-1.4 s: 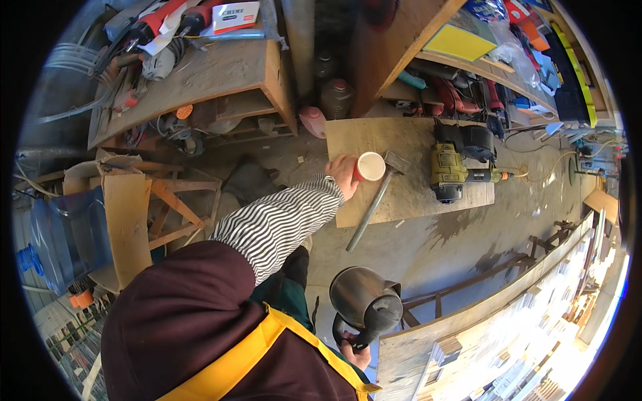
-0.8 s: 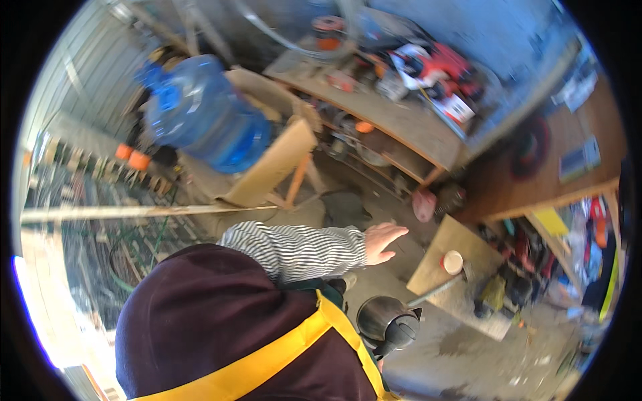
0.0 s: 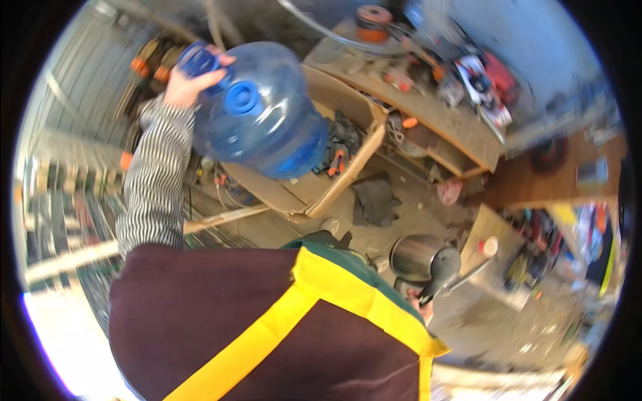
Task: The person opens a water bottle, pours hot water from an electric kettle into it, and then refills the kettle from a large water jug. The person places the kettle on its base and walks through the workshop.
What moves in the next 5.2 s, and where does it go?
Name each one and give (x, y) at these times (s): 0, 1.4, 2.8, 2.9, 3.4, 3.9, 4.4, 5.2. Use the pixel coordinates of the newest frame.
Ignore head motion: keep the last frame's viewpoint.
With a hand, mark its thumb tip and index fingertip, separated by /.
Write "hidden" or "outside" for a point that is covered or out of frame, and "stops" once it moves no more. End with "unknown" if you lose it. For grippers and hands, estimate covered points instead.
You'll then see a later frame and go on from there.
large blue water jug: (259, 112) (298, 129) (259, 114) (260, 117) (314, 133) stops
steel electric kettle: (421, 261) (390, 208) (420, 229) (423, 225) (449, 243) (459, 321) (431, 374) outside
black kettle lid: (445, 264) (399, 199) (441, 227) (442, 224) (449, 240) (469, 313) (441, 374) outside
left hand: (223, 73)/(221, 53) (319, 125)/(310, 75) (215, 79)/(213, 51) (212, 82)/(208, 51) (377, 176)/(376, 120) (461, 322)/(483, 311) (436, 380)/(453, 376) outside
right hand: (412, 294)/(414, 293) (383, 245)/(389, 239) (416, 261)/(416, 264) (413, 261)/(416, 262) (424, 283)/(433, 283) (437, 320)/(438, 325) (417, 368)/(414, 372) outside

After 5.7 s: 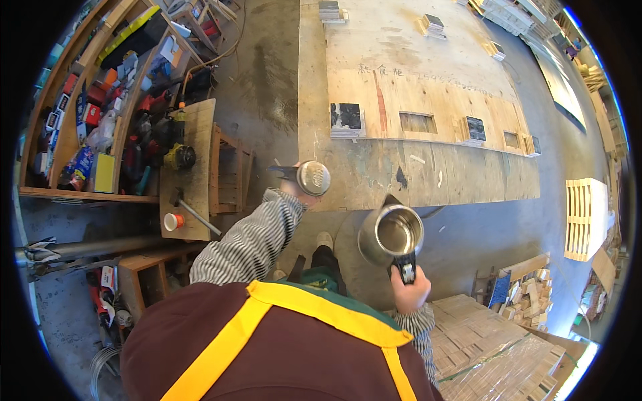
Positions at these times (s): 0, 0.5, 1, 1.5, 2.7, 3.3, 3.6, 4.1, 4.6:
large blue water jug: outside outside outside outside outside outside outside (170, 396) (177, 388)
steel electric kettle: (391, 235) (391, 232) (235, 266) (167, 305) (176, 353) (165, 343) (159, 340) (166, 335) (172, 315)
black kettle lid: (313, 178) (336, 176) stops
left hand: (299, 162)/(315, 161) (306, 177)/(316, 185) (149, 324)/(150, 315) outside outside (148, 395)/(136, 384) (153, 386)/(140, 375) (167, 371)/(155, 358) (177, 351)/(165, 340)
right hand: (393, 266)/(404, 275) (397, 265)/(406, 270) (263, 277)/(269, 274) (178, 301)/(181, 298) (184, 353)/(185, 350) (182, 350)/(185, 345) (176, 350)/(179, 345) (185, 348)/(183, 340) (193, 333)/(190, 325)

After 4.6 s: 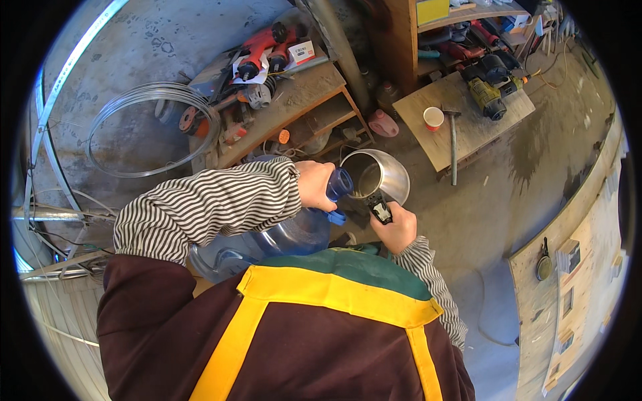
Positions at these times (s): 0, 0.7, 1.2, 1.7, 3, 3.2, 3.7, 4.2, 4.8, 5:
steel electric kettle: (376, 177) (394, 179) (393, 180) (396, 183) (390, 181) stops
left hand: (333, 208)/(326, 178) (350, 209)/(345, 181) stops
right hand: (373, 216)/(382, 209) (389, 216)/(399, 210) (390, 216)/(400, 209) (392, 219)/(401, 210) (389, 215)/(399, 209) stops

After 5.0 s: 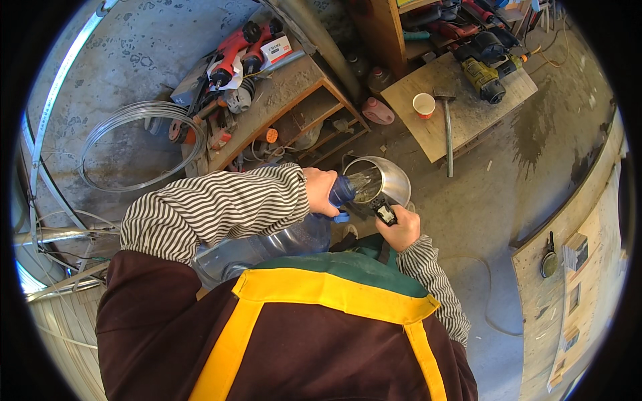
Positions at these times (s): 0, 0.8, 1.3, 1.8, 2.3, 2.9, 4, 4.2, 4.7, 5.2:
red paper cup: (424, 105) (424, 105) (424, 105) (424, 105) (424, 105) (424, 105) (425, 102) (420, 102) (380, 106) (115, 281)
large blue water jug: (266, 239) (235, 242) (195, 220) (196, 232) (190, 219) (211, 209) hidden hidden (202, 236) (202, 236)
steel electric kettle: (377, 183) (293, 191) (252, 173) (265, 174) (290, 174) (363, 179) (526, 264) stops
left hand: (335, 214)/(328, 185) (251, 231)/(251, 195) (162, 213)/(158, 200) (169, 243)/(157, 231) (163, 233)/(158, 219) (161, 228)/(155, 237) (426, 109)/(435, 86) (422, 110)/(426, 89) (363, 111)/(384, 106) (121, 280)/(113, 278)
right hand: (378, 218)/(388, 213) (315, 229)/(324, 220) (268, 190)/(273, 190) (280, 186)/(284, 184) (303, 193)/(308, 194) (377, 219)/(385, 223) (514, 293)/(511, 296) (516, 295)/(514, 297) (517, 286)/(512, 291) (495, 212)/(495, 217)

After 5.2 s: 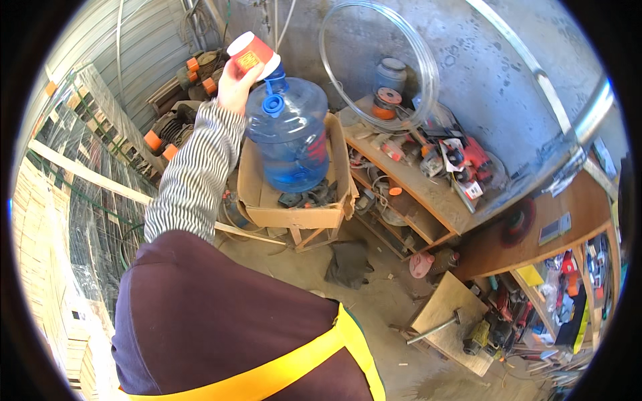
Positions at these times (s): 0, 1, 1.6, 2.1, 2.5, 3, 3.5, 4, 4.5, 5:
red paper cup: (253, 56) (286, 91) stops
steel electric kettle: outside outside outside outside outside outside outside hidden hidden (579, 338)
black kettle lid: outside outside outside outside outside (475, 386) (494, 360) (533, 362) (529, 378) (524, 392)
left hand: (263, 69)/(256, 54) (344, 100)/(341, 78) (414, 390)/(433, 390) outside outside (471, 381)/(470, 377) (487, 360)/(485, 354) (527, 366)/(525, 361) (516, 389)/(512, 387) (524, 399)/(519, 400)
right hand: (397, 383)/(390, 385) outside outside outside outside outside outside unknown

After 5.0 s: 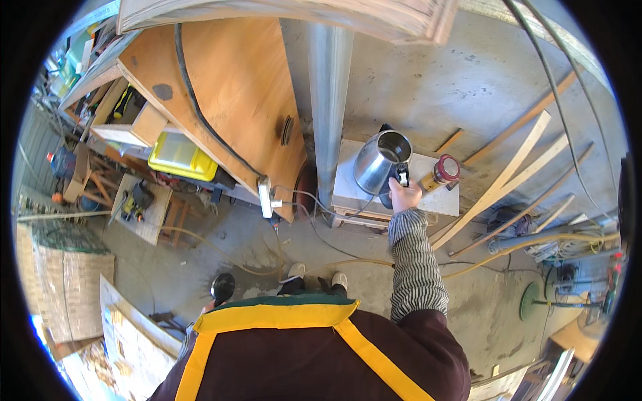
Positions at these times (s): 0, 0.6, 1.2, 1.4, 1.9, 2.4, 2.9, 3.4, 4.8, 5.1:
black kettle lid: (223, 287) (247, 309) (243, 301) (249, 298) (275, 239) (341, 207) (399, 172) (393, 148) hidden hidden
left hand: (223, 303)/(219, 302) (251, 325)/(247, 326) (247, 319)/(244, 320) (252, 315)/(249, 317) (280, 260)/(291, 256) (351, 233)/(353, 217) (376, 240)/(364, 215) (290, 291)/(289, 287) (225, 343)/(230, 336) (205, 346)/(206, 340)
right hand: (390, 179)/(393, 180) (396, 178)/(399, 179) (393, 177)/(397, 177) (413, 171)/(402, 181) (419, 179)/(423, 179) (342, 236)/(364, 207) (382, 187)/(408, 156) (390, 159)/(403, 129) (217, 283)/(220, 285) (177, 280)/(178, 275)

